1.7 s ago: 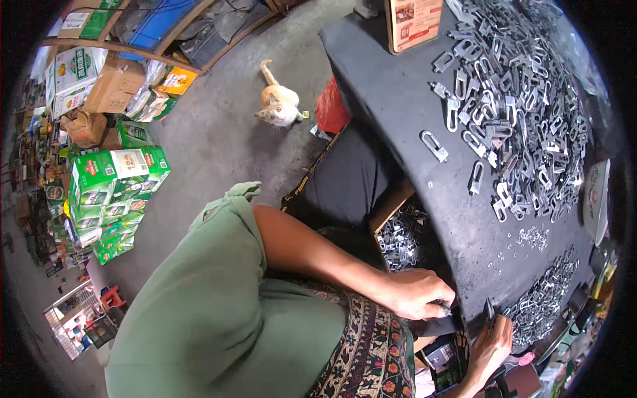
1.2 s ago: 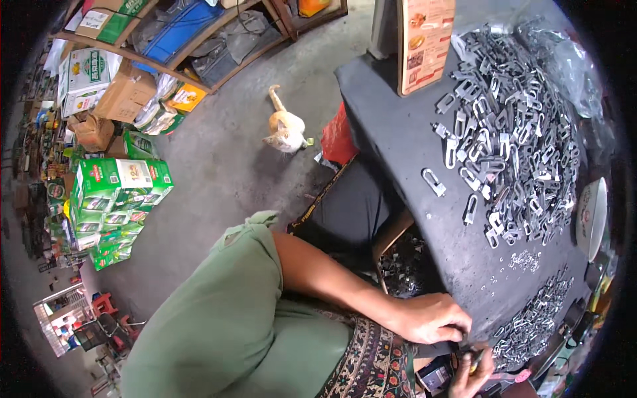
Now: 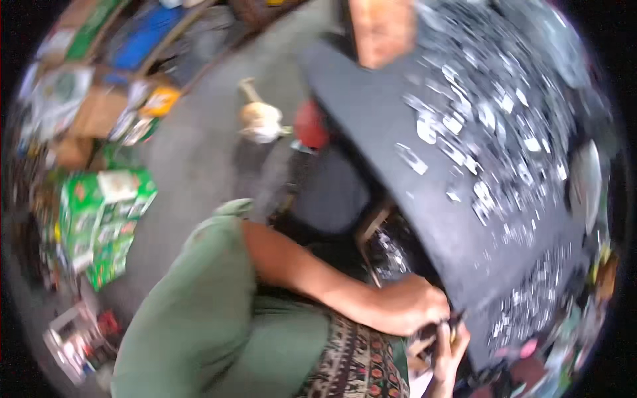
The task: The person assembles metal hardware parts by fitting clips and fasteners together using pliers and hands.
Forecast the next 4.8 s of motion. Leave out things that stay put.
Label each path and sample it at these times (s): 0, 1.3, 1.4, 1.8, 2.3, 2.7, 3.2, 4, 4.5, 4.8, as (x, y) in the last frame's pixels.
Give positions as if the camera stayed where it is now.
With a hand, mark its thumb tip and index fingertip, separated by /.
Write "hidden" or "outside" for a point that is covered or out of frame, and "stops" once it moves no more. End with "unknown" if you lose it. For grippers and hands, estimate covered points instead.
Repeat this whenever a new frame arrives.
yellow-handled pliers: (453, 326) (468, 299) (466, 307) (461, 309) (447, 317) (492, 302) (492, 301) (461, 337) (438, 340) (430, 325)
handful of grey metal hooks: (430, 329) (429, 289) (430, 290) (429, 288) (411, 287) (400, 295) (359, 71) (440, 319) (432, 325) (418, 319)
rectangular metal ring: hidden (439, 296) (440, 298) (438, 300) (426, 299) hidden hidden hidden hidden hidden
rectangular metal ring: hidden hidden hidden hidden hidden hidden hidden (450, 322) (440, 322) (434, 322)
left hand: (429, 321)/(429, 314) (433, 298)/(434, 295) (437, 300)/(437, 298) (435, 303)/(436, 299) (403, 298)/(410, 291) (402, 293)/(398, 303) (356, 77)/(358, 65) (435, 325)/(441, 318) (426, 327)/(431, 321) (416, 321)/(425, 317)
right hand: (442, 324)/(440, 318) (465, 304)/(485, 290) (457, 314)/(478, 297) (453, 314)/(473, 300) (441, 324)/(460, 315) (491, 310)/(496, 309) (491, 312)/(497, 309) (451, 330)/(455, 328) (434, 334)/(441, 331) (420, 332)/(425, 326)

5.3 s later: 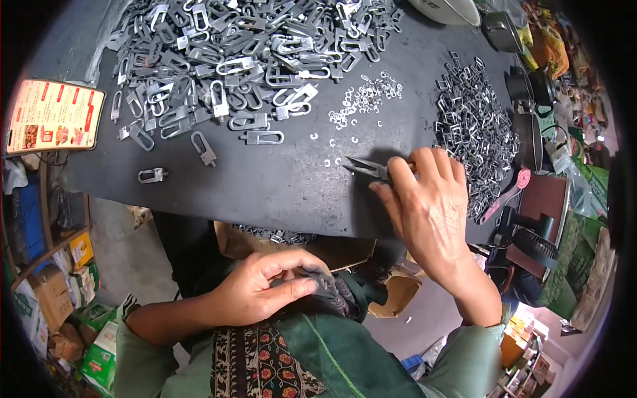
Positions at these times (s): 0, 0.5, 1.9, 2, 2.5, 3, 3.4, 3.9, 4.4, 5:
yellow-handled pliers: (382, 172) (377, 175) (373, 256) (428, 235) (485, 178) (419, 163) (419, 177) (422, 171) (410, 245) (397, 272)
handful of grey metal hooks: hidden hidden hidden hidden (248, 20) (121, 153) (40, 172) (270, 228) (367, 249) (361, 267)
rectangular metal ring: hidden hidden hidden hidden hidden hidden hidden hidden (387, 237) (374, 260)
left hand: (312, 284)/(327, 272) (313, 284)/(317, 268) (228, 101)/(255, 60) (243, 92)/(260, 68) (243, 34)/(250, 20) (111, 143)/(136, 124) (31, 173)/(37, 135) (267, 243)/(282, 219) (363, 258)/(362, 248) (356, 273)/(357, 259)
right hand: (382, 187)/(400, 175) (377, 193)/(397, 184) (376, 269)/(380, 246) (422, 244)/(432, 226) (481, 185)/(492, 177) (426, 174)/(432, 160) (433, 194)/(436, 173) (435, 191)/(436, 169) (387, 250)/(392, 245) (388, 271)/(386, 264)

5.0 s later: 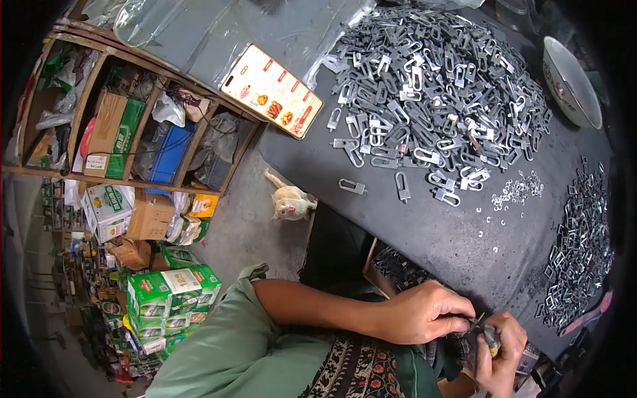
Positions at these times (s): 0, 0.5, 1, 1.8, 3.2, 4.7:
yellow-handled pliers: (490, 337) (488, 341) (476, 308) (505, 244) (551, 294) (470, 309)
handful of grey metal hooks: (467, 324) (467, 329) (430, 314) (426, 293) (412, 291) (447, 306)
rectangular metal ring: (479, 321) (478, 321) (443, 314) (438, 295) hidden hidden
left hand: (461, 328)/(466, 318) (458, 334)/(462, 329) (424, 323)/(443, 311) (425, 298)/(436, 289) (405, 295)/(423, 279) (444, 308)/(461, 293)
right hand: (484, 335)/(485, 328) (477, 342)/(480, 328) (461, 318)/(483, 303) (505, 260)/(517, 240) (545, 299)/(554, 294) (455, 318)/(468, 312)

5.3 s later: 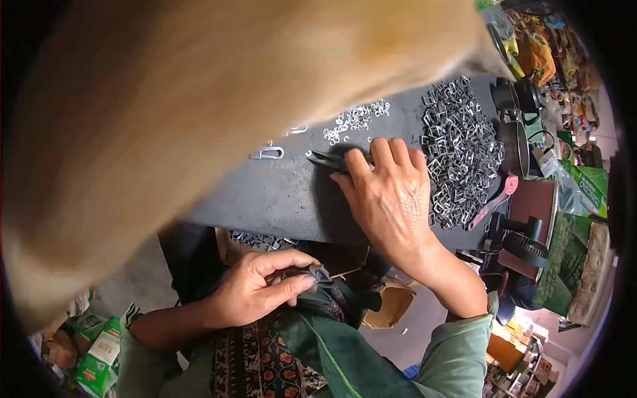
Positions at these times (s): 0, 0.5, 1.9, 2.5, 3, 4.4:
yellow-handled pliers: (344, 164) (349, 216) (507, 181) (418, 246) (429, 233) (348, 266)
handful of grey metal hooks: (307, 276) (284, 238) (252, 181) (264, 278) (293, 285) (320, 270)
rectangular metal ring: (320, 275) (295, 232) hidden hidden hidden hidden
small silver C-clip: (309, 153) (300, 224) hidden hidden hidden hidden
left hand: (311, 281)/(320, 269) (282, 241)/(290, 237) (244, 187)/(252, 170) (265, 283)/(279, 257) (300, 294)/(297, 282) (315, 276)/(327, 260)
right hand: (343, 180)/(361, 170) (353, 229)/(374, 206) (510, 172)/(527, 165) (423, 251)/(429, 241) (427, 234)/(439, 237) (338, 278)/(352, 264)

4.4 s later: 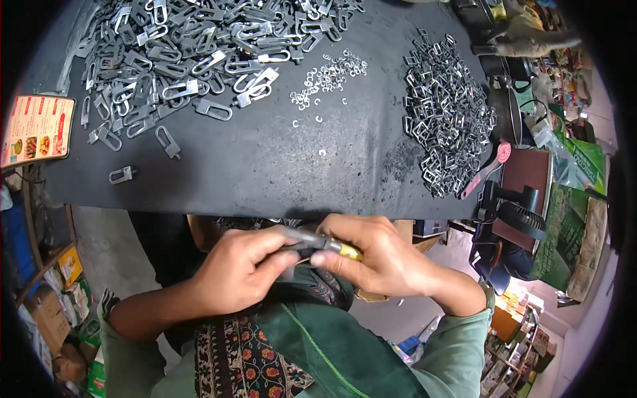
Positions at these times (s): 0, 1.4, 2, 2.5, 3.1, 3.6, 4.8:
yellow-handled pliers: (327, 244) (357, 208) (341, 259) (431, 192) (366, 227) (323, 229) (332, 214)
handful of grey metal hooks: (297, 250) (285, 235) (288, 259) (255, 235) (317, 244) (295, 244) (263, 237)
rectangular metal ring: hidden (305, 231) (302, 261) hidden hidden hidden hidden
rectangular metal ring: hidden hidden hidden hidden (342, 227) (304, 252) (282, 233)
small silver C-clip: (322, 152) (308, 225) hidden hidden hidden hidden hidden
small silver C-clip: (296, 123) (296, 123) (296, 123) (296, 123) (296, 123) (296, 123) (282, 230)
left hand: (292, 258)/(304, 239) (286, 238)/(302, 227) (288, 267)/(298, 257) (253, 240)/(263, 220) (317, 247)/(325, 240) (292, 254)/(308, 232) (265, 242)/(274, 226)
right hand: (317, 258)/(332, 241) (361, 229)/(367, 181) (340, 271)/(357, 252) (431, 196)/(441, 193) (339, 235)/(347, 229) (310, 254)/(331, 234) (325, 232)/(337, 194)

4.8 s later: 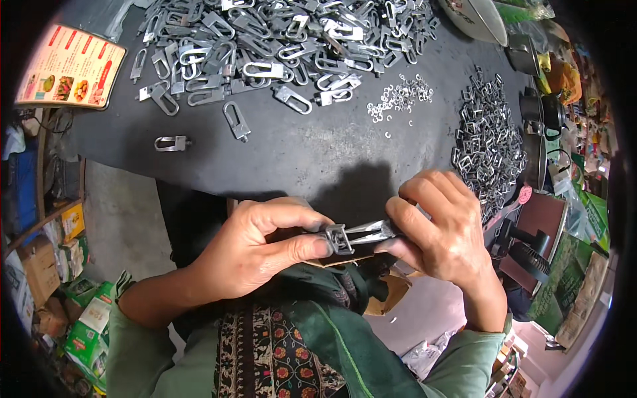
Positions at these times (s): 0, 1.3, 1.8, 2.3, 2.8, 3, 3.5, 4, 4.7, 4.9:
yellow-handled pliers: (389, 229) (471, 240) (486, 212) (439, 230) (402, 258) (385, 269) (360, 265) (437, 181) (422, 179) (423, 178)
handful of grey metal hooks: hidden (321, 66) (209, 157) (314, 270) (360, 255) (354, 260) (321, 261) (309, 271) (324, 267) (332, 265)
rectangular metal ring: hidden hidden hidden hidden (384, 253) (377, 255) (350, 268) (323, 280) (337, 271) (347, 269)
left hand: (323, 245)/(331, 230) (308, 64)/(316, 48) (201, 145)/(208, 116) (316, 275)/(322, 268) (362, 261)/(364, 251) (349, 264)/(354, 256) (332, 267)/(342, 257) (312, 280)/(325, 275) (333, 277)/(335, 270) (340, 273)/(344, 263)
right hand: (378, 244)/(398, 212) (464, 240)/(471, 242) (477, 214)/(483, 225) (437, 240)/(448, 236) (381, 261)/(386, 256) (372, 267)/(380, 257) (360, 284)/(371, 255) (422, 198)/(444, 170) (420, 192)/(432, 170) (425, 194)/(433, 168)

